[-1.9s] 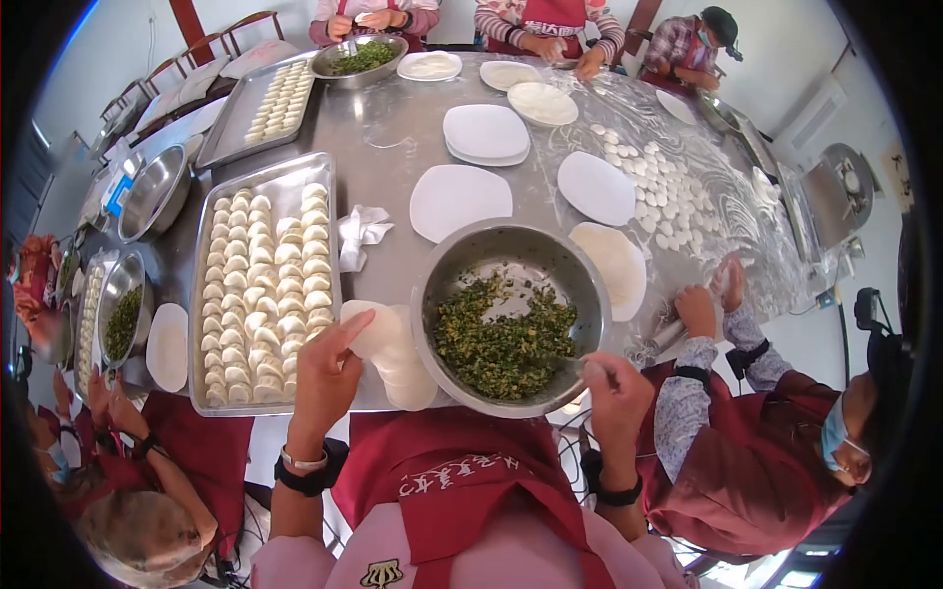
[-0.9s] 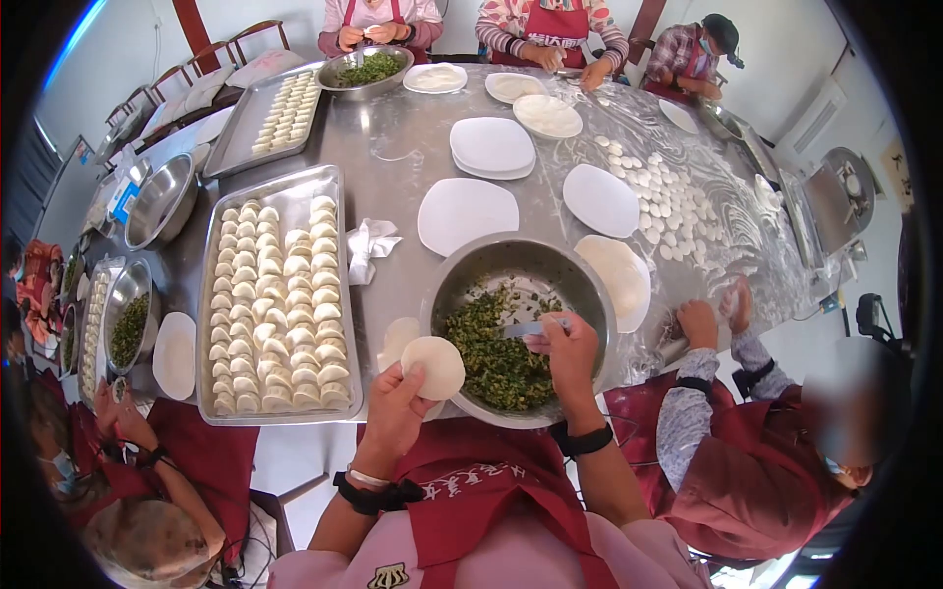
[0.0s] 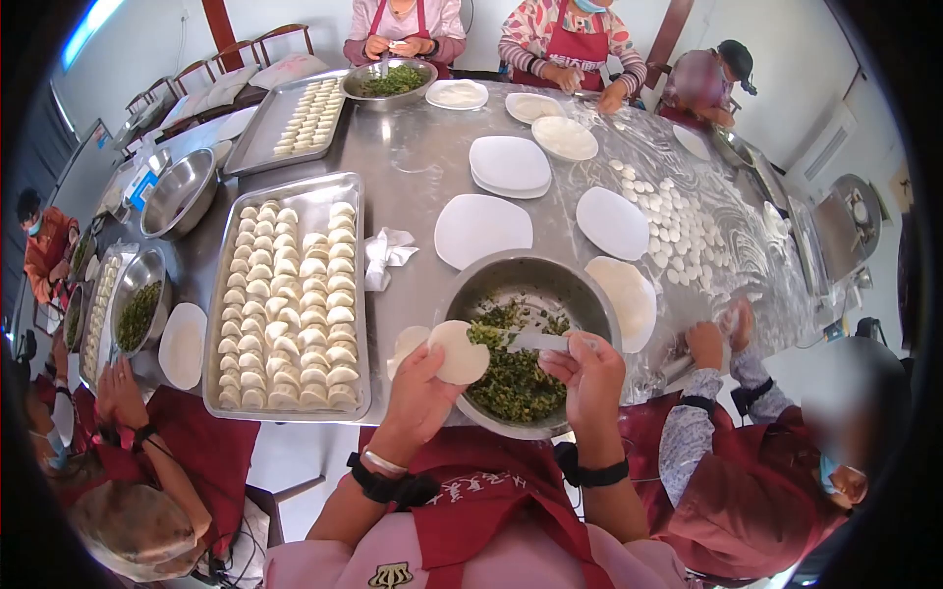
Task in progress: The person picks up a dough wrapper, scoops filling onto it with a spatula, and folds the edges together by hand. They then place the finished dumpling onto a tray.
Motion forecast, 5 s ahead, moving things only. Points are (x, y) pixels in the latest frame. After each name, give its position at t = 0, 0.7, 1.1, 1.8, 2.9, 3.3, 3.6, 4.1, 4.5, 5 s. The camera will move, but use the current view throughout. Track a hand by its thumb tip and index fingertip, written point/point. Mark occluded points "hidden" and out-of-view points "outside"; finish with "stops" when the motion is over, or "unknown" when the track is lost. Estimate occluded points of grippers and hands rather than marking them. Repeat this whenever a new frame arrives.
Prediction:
round dough wrapper (dumpling): (457, 352) (452, 345) (435, 359) (438, 358) (480, 362) (483, 375) (487, 381) (480, 373) (495, 376) (522, 394)
flat metal spatula: (536, 342) (529, 344) (531, 337) (530, 338) (541, 370) (537, 373) (540, 370) (578, 377) (544, 417) hidden
left hand: (440, 344)/(457, 329) (419, 329)/(449, 319) (403, 344)/(435, 335) (407, 345)/(435, 334) (452, 342)/(483, 335) (456, 355)/(490, 350) (462, 360)/(496, 357) (454, 354)/(486, 350) (471, 355)/(502, 352) (516, 391)/(532, 369)
right hand: (577, 337)/(568, 334) (571, 356)/(564, 350) (559, 326)/(553, 327) (565, 334)/(556, 332) (589, 361)/(577, 357) (582, 358)/(570, 359) (588, 355)/(576, 354) (619, 383)/(612, 376) (541, 443)/(543, 421) (535, 414)/(536, 404)

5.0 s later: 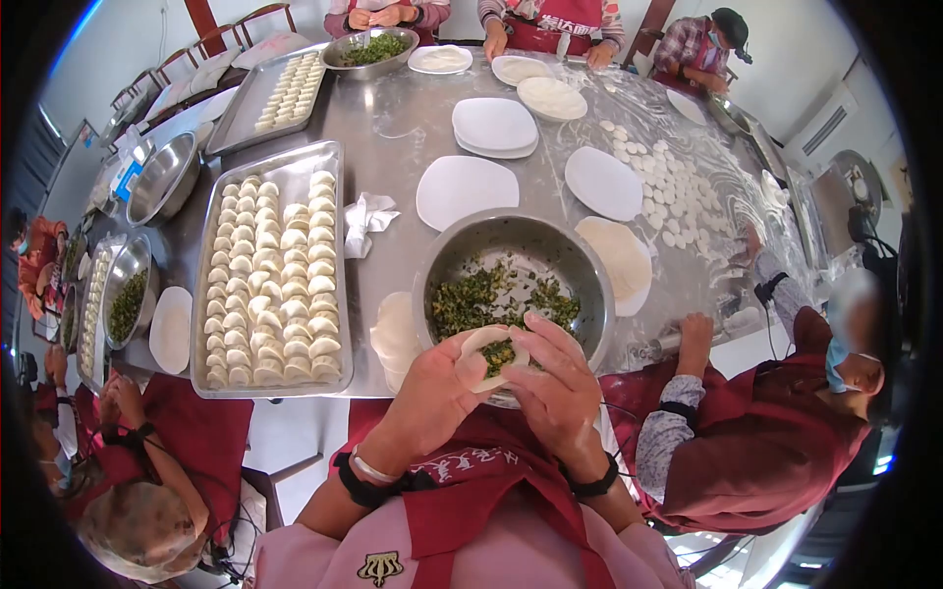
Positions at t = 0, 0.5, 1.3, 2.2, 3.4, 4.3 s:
round dough wrapper (dumpling): (494, 358) (486, 363) (498, 326) (500, 345) (494, 360) (483, 362)
left hand: (485, 354)/(505, 330) (499, 374)/(503, 339) (491, 337)/(494, 306) (495, 351)/(495, 319) (490, 370)/(500, 334) (494, 369)/(494, 313)
right hand: (510, 381)/(509, 369) (500, 364)/(505, 338) (513, 344)/(521, 319) (510, 349)/(512, 323) (500, 368)/(502, 338) (500, 364)/(501, 342)

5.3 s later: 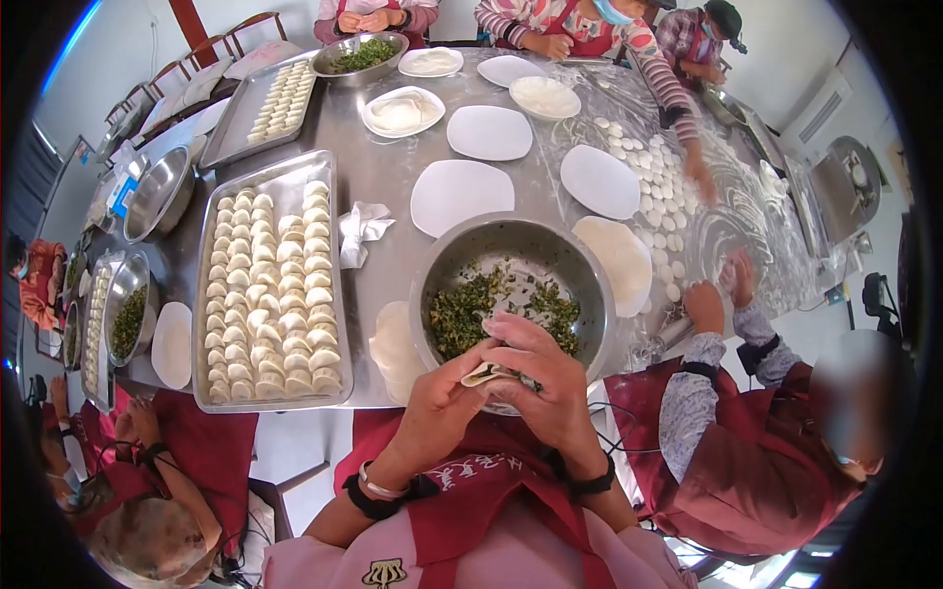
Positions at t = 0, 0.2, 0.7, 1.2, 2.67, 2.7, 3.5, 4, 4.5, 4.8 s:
round dough wrapper (dumpling): (485, 375) (477, 378) (483, 380) (485, 378) (471, 391) (471, 390) (487, 385) (484, 378) (477, 390) (470, 395)
left hand: (487, 385)/(493, 339) (487, 383)/(495, 333) (493, 387)/(495, 327) (490, 388)/(489, 323) (486, 406)/(493, 359) (485, 404)/(491, 357) (468, 379)/(495, 347) (462, 376)/(487, 335) (451, 381)/(485, 349) (449, 387)/(481, 358)
right hand: (490, 384)/(488, 354) (488, 381)/(488, 363) (484, 385)/(486, 368) (489, 380)/(490, 370) (471, 405)/(467, 377) (470, 403)/(466, 375) (477, 374)/(475, 333) (493, 371)/(495, 355) (485, 377)/(480, 364) (493, 384)/(481, 369)

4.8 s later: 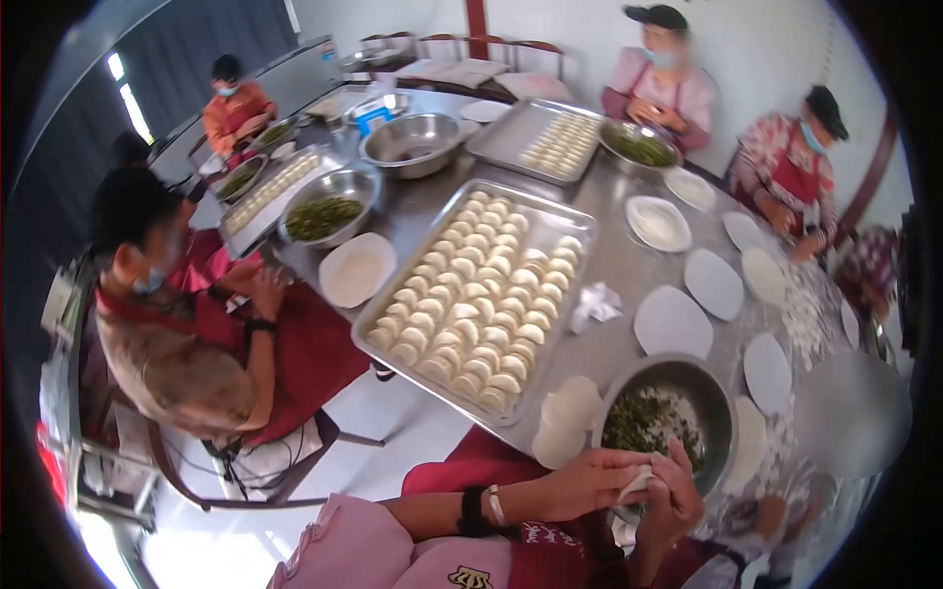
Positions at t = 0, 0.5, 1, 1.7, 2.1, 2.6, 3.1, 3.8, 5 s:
round dough wrapper (dumpling): (637, 483) (624, 497) (617, 503) (639, 471) (641, 475) (634, 482) (628, 494) (625, 483) (648, 482)
left hand: (635, 470)/(662, 461) (631, 474)/(653, 484) (629, 475)/(651, 492) (633, 482)/(657, 470) (632, 488)/(653, 468) (628, 489)/(644, 485) (626, 493)/(635, 494) (629, 495)/(644, 477) (645, 475)/(664, 462)
right hand: (654, 484)/(655, 469) (637, 498)/(635, 486) (626, 503)/(626, 495) (644, 479)/(648, 467) (645, 473)/(653, 465) (637, 477)/(644, 469) (633, 482)/(640, 476) (628, 487)/(640, 466) (645, 490)/(658, 481)

